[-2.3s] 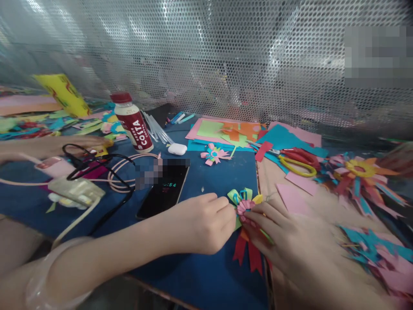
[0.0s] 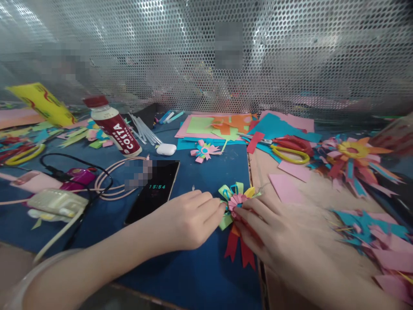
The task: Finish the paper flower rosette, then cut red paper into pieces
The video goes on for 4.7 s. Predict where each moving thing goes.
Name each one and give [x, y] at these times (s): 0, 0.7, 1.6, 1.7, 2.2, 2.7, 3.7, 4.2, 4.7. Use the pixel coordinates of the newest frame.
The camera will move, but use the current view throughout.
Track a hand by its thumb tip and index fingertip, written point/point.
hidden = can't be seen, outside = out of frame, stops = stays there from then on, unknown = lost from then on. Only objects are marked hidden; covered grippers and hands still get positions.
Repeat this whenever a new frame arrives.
multicolored paper flower rosette with red tails: [239, 206] [240, 205] [239, 205] [239, 205] [243, 208] [256, 206] [286, 172] [309, 197] [308, 198]
left hand: [217, 217]/[226, 211] [219, 217]/[226, 213] [216, 215]/[230, 208] [216, 214]/[230, 207] [222, 212]/[220, 189] [233, 210]/[235, 165] [277, 166]/[268, 156] [306, 192]/[294, 176] [298, 189]/[286, 171]
right hand: [241, 222]/[232, 213] [244, 224]/[233, 213] [242, 224]/[235, 221] [242, 226]/[233, 218] [269, 194]/[260, 192] [277, 182]/[264, 174] [316, 164]/[310, 143] [320, 164]/[308, 164] [366, 164]/[330, 146]

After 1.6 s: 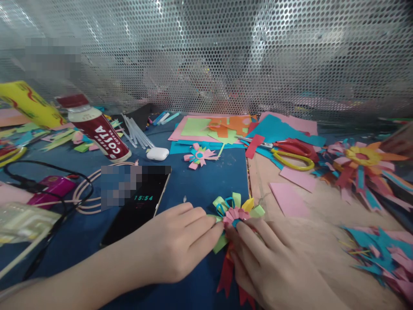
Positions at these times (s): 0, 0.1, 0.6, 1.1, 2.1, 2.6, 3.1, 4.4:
multicolored paper flower rosette with red tails: [236, 223] [236, 223] [241, 229] [257, 231] [293, 189] [325, 226] [325, 229] [326, 219]
left hand: [207, 240]/[225, 228] [207, 239]/[225, 227] [215, 235]/[214, 204] [228, 234]/[231, 178] [281, 181]/[271, 166] [322, 219]/[304, 194] [311, 215]/[293, 187] [297, 204]/[289, 190]
right hand: [240, 249]/[231, 242] [239, 251]/[229, 238] [272, 210]/[261, 207] [282, 201]/[266, 186] [332, 181]/[321, 152] [338, 181]/[321, 180] [408, 187]/[351, 159] [342, 228]/[324, 177]

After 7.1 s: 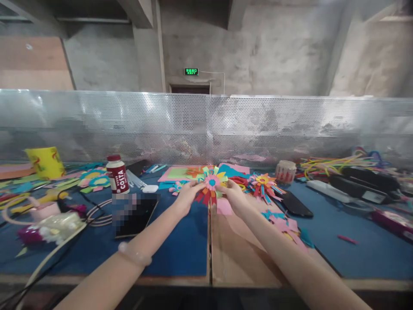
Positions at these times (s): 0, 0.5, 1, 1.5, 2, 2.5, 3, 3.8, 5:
multicolored paper flower rosette with red tails: [212, 183] [216, 191] [218, 193] [215, 194] [215, 194] [218, 198] [219, 200] [219, 200] [216, 193]
left hand: [207, 184]/[206, 185] [214, 192]/[214, 191] [217, 200]/[217, 196] [215, 200]/[214, 198] [211, 197]/[210, 193] [215, 201]/[213, 197] [217, 203]/[216, 199] [215, 202]/[216, 199] [214, 198]/[214, 195]
right hand: [215, 187]/[219, 182] [220, 194]/[223, 190] [224, 197]/[225, 192] [220, 199]/[220, 195] [220, 199]/[220, 197] [226, 194]/[225, 193] [225, 196]/[225, 196] [226, 194]/[226, 193] [221, 182]/[220, 185]

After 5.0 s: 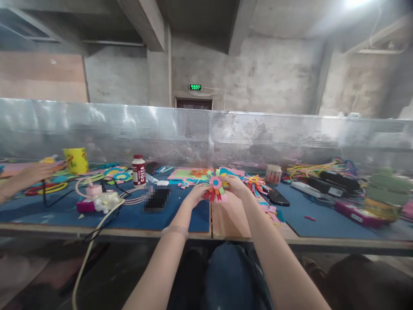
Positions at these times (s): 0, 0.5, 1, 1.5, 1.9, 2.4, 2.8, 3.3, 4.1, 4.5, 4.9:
multicolored paper flower rosette with red tails: [216, 183] [217, 187] [217, 185] [217, 185] [216, 185] [216, 183] [202, 173] [177, 167] [181, 169] [189, 175] [206, 178]
pink paper square: [223, 197] [223, 197] [223, 197] [223, 197] [223, 197] [223, 197] [223, 197] [219, 197] [215, 197] [205, 205] [205, 205]
right hand: [220, 176]/[219, 178] [221, 185]/[221, 187] [220, 186]/[217, 187] [218, 188]/[219, 189] [220, 187]/[220, 188] [220, 185]/[221, 186] [223, 181]/[221, 183] [217, 197]/[220, 198] [211, 192]/[212, 189] [204, 195]/[202, 190] [214, 182]/[210, 181]

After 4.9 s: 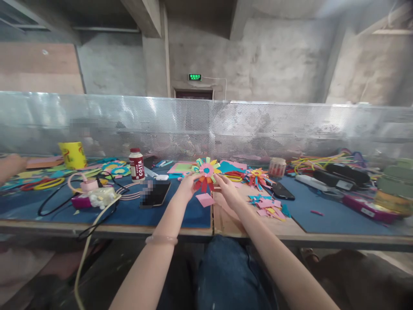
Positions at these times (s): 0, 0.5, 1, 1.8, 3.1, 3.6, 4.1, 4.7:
multicolored paper flower rosette with red tails: [206, 171] [212, 174] [212, 175] [212, 175] [211, 176] stops
left hand: [205, 173]/[202, 172] [211, 177]/[210, 177] [211, 177]/[210, 178] [212, 178]/[210, 177] [209, 175]/[206, 175] [208, 176]/[206, 175] [212, 179]/[209, 178] [211, 178]/[209, 179]
right hand: [214, 175]/[211, 174] [215, 178]/[213, 179] [215, 178]/[212, 180] [215, 178]/[211, 181] [213, 179]/[210, 183] [214, 179]/[211, 183] [217, 177]/[214, 180] [220, 174]/[222, 172]

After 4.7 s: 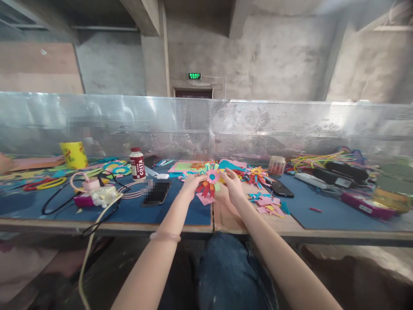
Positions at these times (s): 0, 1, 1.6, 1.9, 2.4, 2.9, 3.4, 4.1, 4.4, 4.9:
left hand: [211, 176]/[209, 178] [208, 177]/[212, 174] [209, 177]/[209, 169] [210, 176]/[197, 161] [212, 175]/[197, 163] [210, 176]/[208, 173] [203, 170]/[201, 167] [201, 169]/[198, 167] stops
right hand: [220, 172]/[222, 170] [217, 178]/[218, 175] [217, 178]/[218, 180] [219, 177]/[219, 178] [218, 176]/[219, 176] [217, 176]/[220, 172] stops

